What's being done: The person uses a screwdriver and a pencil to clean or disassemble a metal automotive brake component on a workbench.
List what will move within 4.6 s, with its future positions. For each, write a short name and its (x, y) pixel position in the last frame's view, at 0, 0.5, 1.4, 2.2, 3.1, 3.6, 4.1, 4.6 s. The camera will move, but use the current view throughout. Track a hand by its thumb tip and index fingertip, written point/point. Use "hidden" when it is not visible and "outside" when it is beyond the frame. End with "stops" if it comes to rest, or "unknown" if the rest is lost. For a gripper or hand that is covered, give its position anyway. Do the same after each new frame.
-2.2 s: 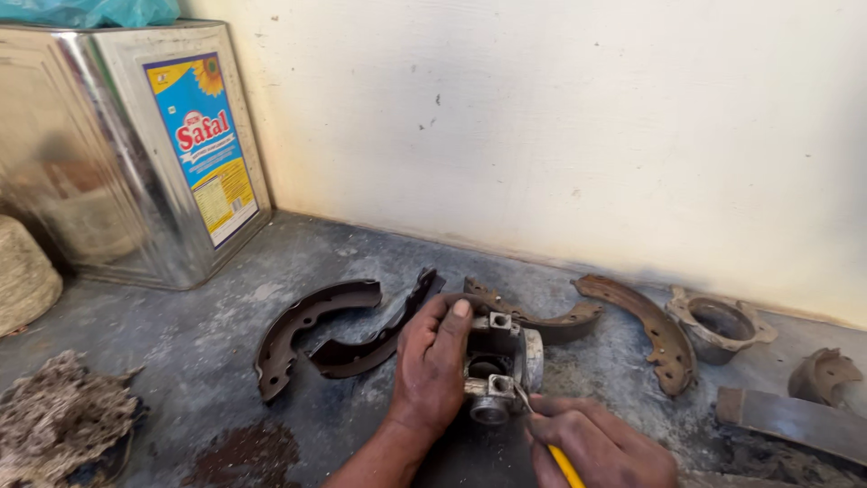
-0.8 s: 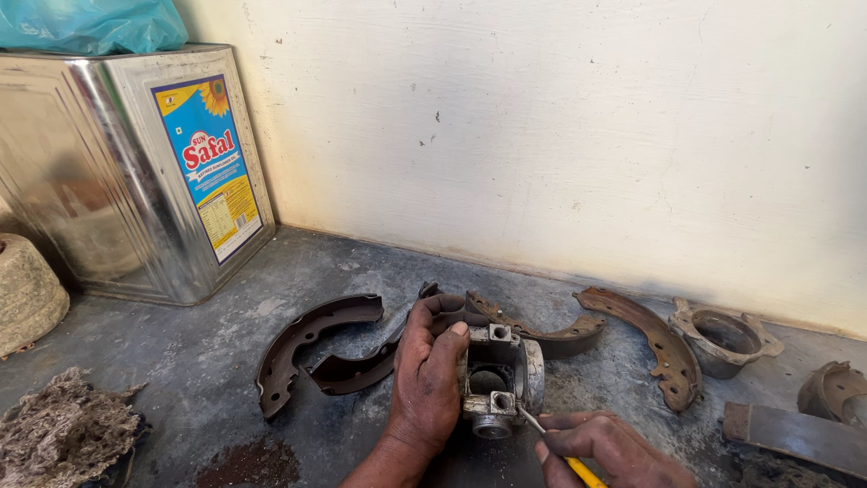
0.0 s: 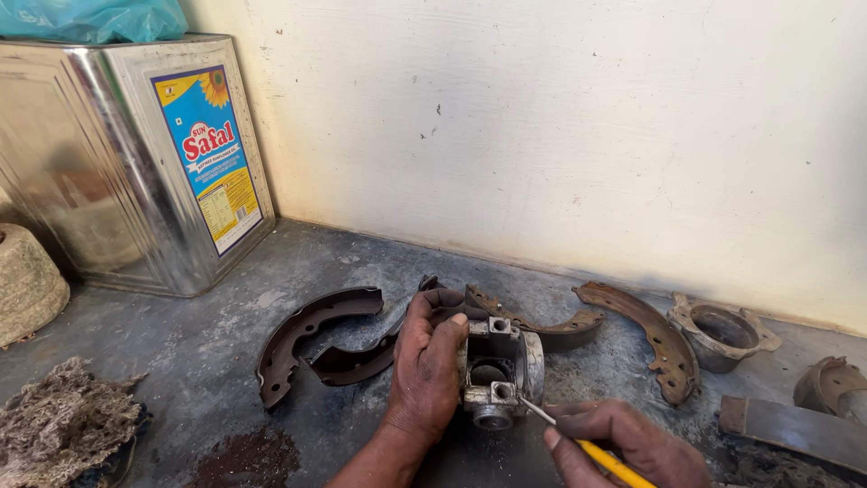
silver metal housing: (500, 371) (500, 373) (503, 382) (497, 387) (501, 391) stops
yellow screwdriver with green handle: (600, 455) (708, 449) (673, 412) (628, 456) (648, 443) (646, 434) (655, 437) (643, 443)
left hand: (458, 321)/(463, 305) (465, 317)/(471, 305) (478, 324)/(486, 332) (469, 341)/(473, 344) (477, 350)/(483, 349) (482, 348)/(491, 352) (480, 347)/(489, 350) (479, 344)/(486, 348)
right hand: (550, 425)/(560, 432) (612, 411)/(626, 401) (612, 391)/(591, 396) (528, 436)/(522, 423) (554, 425)/(546, 410) (547, 430)/(542, 416) (545, 432)/(536, 414) (546, 438)/(535, 425)

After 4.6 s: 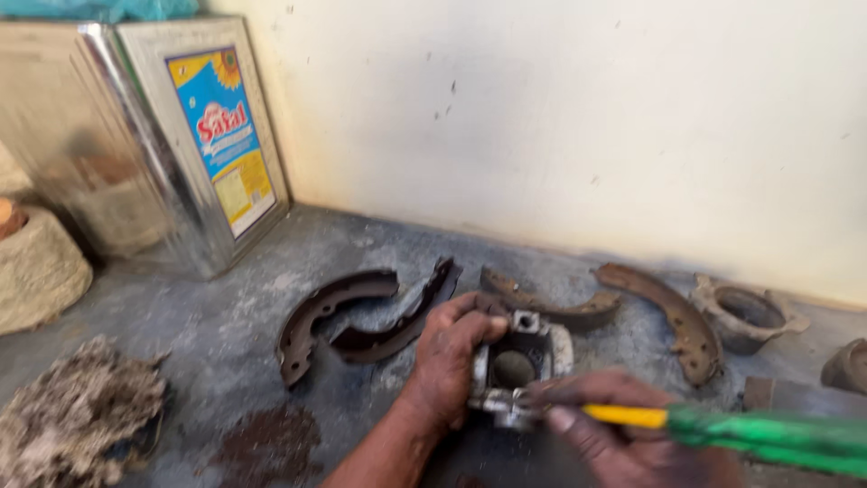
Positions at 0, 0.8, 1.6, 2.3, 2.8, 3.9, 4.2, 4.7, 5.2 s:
silver metal housing: (519, 367) (530, 367) (528, 365) (523, 358) (522, 349) (526, 344) (534, 348) (524, 348) (524, 346)
yellow screwdriver with green handle: (664, 419) (673, 420) (666, 418) (681, 411) (635, 457) (521, 419) (535, 418) (532, 448) (529, 424)
left hand: (495, 321)/(501, 325) (508, 329)/(514, 335) (502, 325)/(507, 333) (495, 304)/(501, 316) (486, 304)/(489, 322) (510, 308)/(494, 324) (516, 299)/(500, 320) (504, 286)/(498, 325) (500, 284)/(491, 329)
right hand: (564, 414)/(552, 401) (572, 410)/(563, 400) (561, 406)/(557, 396) (585, 388)/(576, 376) (554, 428)/(542, 407) (525, 479)/(508, 458) (532, 481)/(515, 450) (510, 476)/(493, 445) (529, 462)/(522, 426)

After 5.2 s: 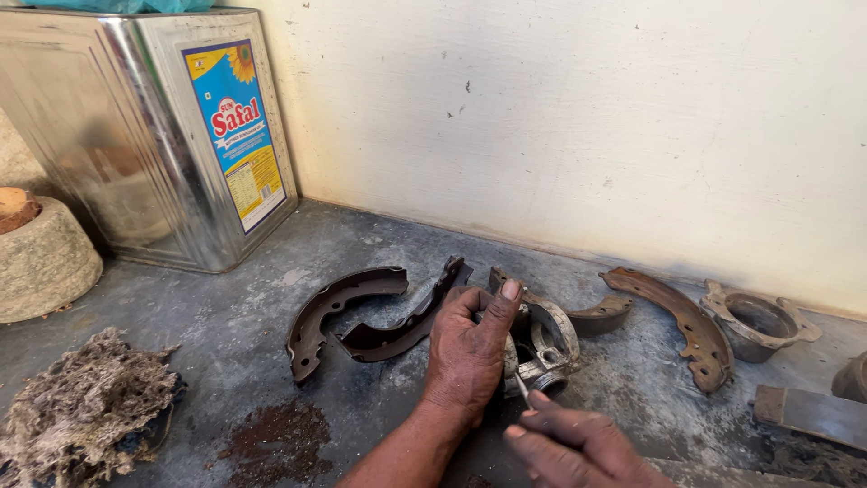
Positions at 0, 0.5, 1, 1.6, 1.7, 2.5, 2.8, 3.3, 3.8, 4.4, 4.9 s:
silver metal housing: (538, 348) (541, 347) (542, 350) (540, 347) (540, 345) (512, 337) (522, 361) (516, 357) stops
yellow screwdriver with green handle: (539, 427) (600, 464) (591, 466) (553, 436) (559, 451) (591, 441) (592, 436) (574, 455) (561, 447) (556, 450) (560, 437)
left hand: (515, 285)/(504, 331) (523, 290)/(510, 322) (528, 292)/(518, 319) (523, 289)/(510, 327) (520, 285)/(508, 323) (455, 263)/(464, 322) (465, 266)/(471, 322) (452, 269)/(475, 314) (457, 269)/(482, 311) (455, 269)/(473, 314) (460, 271)/(479, 320)
right hand: (538, 466)/(532, 429) (558, 441)/(552, 406) (557, 436)/(552, 407) (544, 439)/(537, 419) (546, 436)/(537, 415) (557, 421)/(558, 396) (555, 420)/(551, 394) (549, 432)/(538, 415) (528, 430)/(524, 407) (527, 433)/(519, 416) (531, 431)/(528, 408)

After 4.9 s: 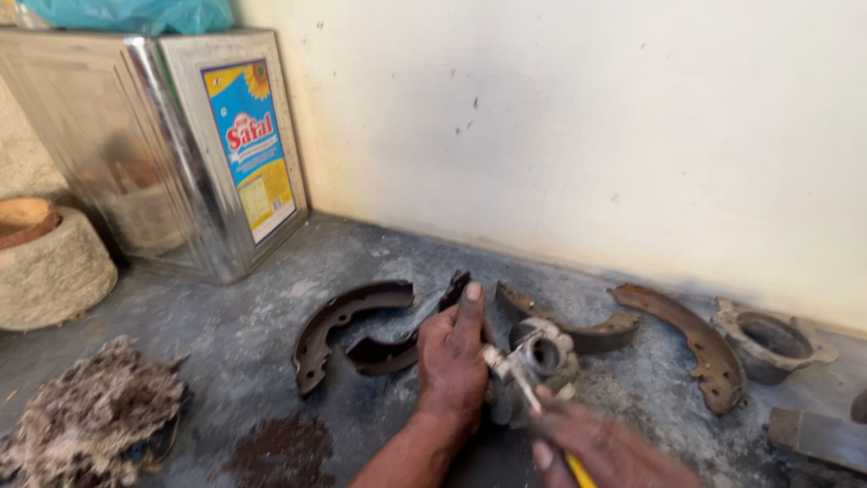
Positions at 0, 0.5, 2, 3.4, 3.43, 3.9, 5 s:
yellow screwdriver with green handle: (570, 460) (574, 464) (594, 458) (600, 457) (603, 451) (620, 441) (600, 442)
left hand: (471, 289)/(489, 338) (474, 289)/(483, 344) (481, 287)/(487, 343) (511, 294)/(507, 347) (511, 294)/(504, 349) (520, 297)/(498, 358) (497, 292)/(497, 346)
right hand: (541, 452)/(538, 428) (545, 439)/(543, 426) (565, 436)/(559, 417) (570, 424)/(572, 410) (574, 422)/(574, 405) (588, 419)/(584, 403) (564, 414)/(569, 393)

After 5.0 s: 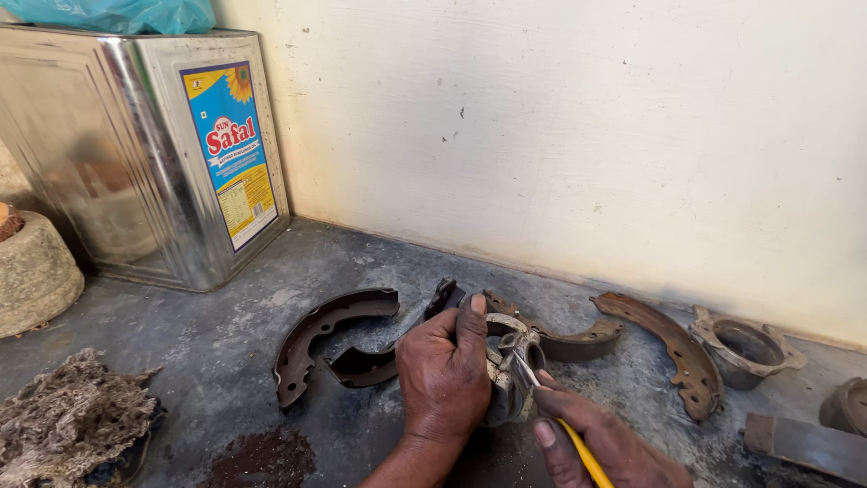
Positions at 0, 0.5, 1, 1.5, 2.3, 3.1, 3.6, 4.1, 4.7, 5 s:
silver metal housing: (509, 369) (507, 370) (508, 372) (510, 402) (509, 399) (521, 396) (523, 401) stops
yellow screwdriver with green handle: (580, 447) (576, 452) (575, 453) (575, 457) (561, 461) (596, 453) (591, 456) (590, 456) (602, 455) (622, 461)
left hand: (479, 299)/(479, 353) (478, 298)/(473, 359) (479, 299)/(478, 355) (478, 301)/(477, 362) (463, 303)/(469, 339) (497, 320)/(497, 362) (492, 334)/(502, 363) (496, 336)/(512, 359) (498, 333)/(511, 356) (494, 333)/(509, 340)
right hand: (545, 420)/(550, 400) (544, 429)/(543, 405) (542, 429)/(546, 405) (539, 433)/(543, 408) (531, 447)/(536, 422) (565, 430)/(559, 402) (559, 436)/(556, 415) (557, 434)/(558, 410) (561, 430)/(566, 406) (584, 428)/(582, 404)

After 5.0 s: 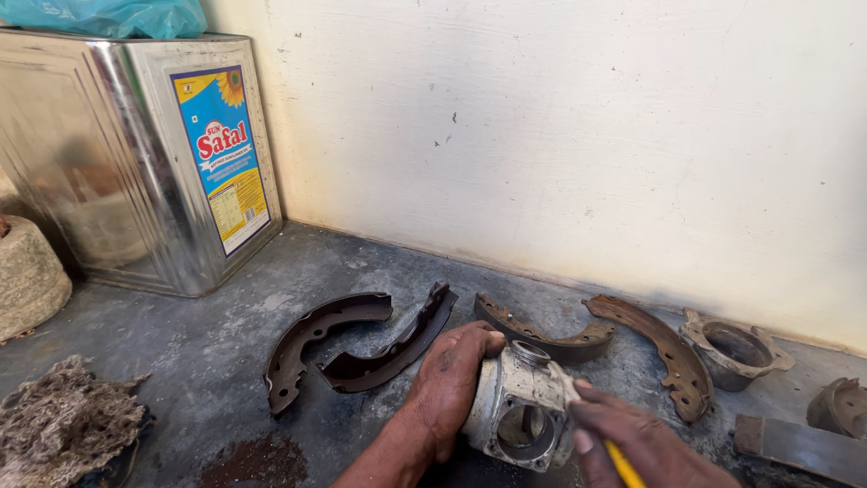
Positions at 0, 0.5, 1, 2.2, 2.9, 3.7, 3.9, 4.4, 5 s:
silver metal housing: (522, 404) (524, 403) (526, 402) (529, 405) (512, 400) (521, 416) (521, 417) (522, 419) (525, 423)
yellow screwdriver with green handle: (618, 460) (612, 459) (601, 460) (619, 463) (583, 464) (620, 472) (609, 476) (641, 483) (664, 484)
left hand: (491, 333)/(506, 340) (512, 331)/(478, 340) (524, 416)/(517, 353) (520, 419)/(523, 362) (495, 411)/(505, 350) (507, 399)/(526, 351) (508, 397)/(530, 354) (496, 403)/(533, 357) (502, 404)/(537, 359)
right hand: (580, 428)/(578, 403) (575, 430)/(573, 407) (569, 432)/(562, 406) (580, 428)/(577, 411) (550, 440)/(554, 421) (582, 440)/(584, 433) (573, 440)/(577, 429) (592, 437)/(595, 428) (604, 434)/(607, 427)

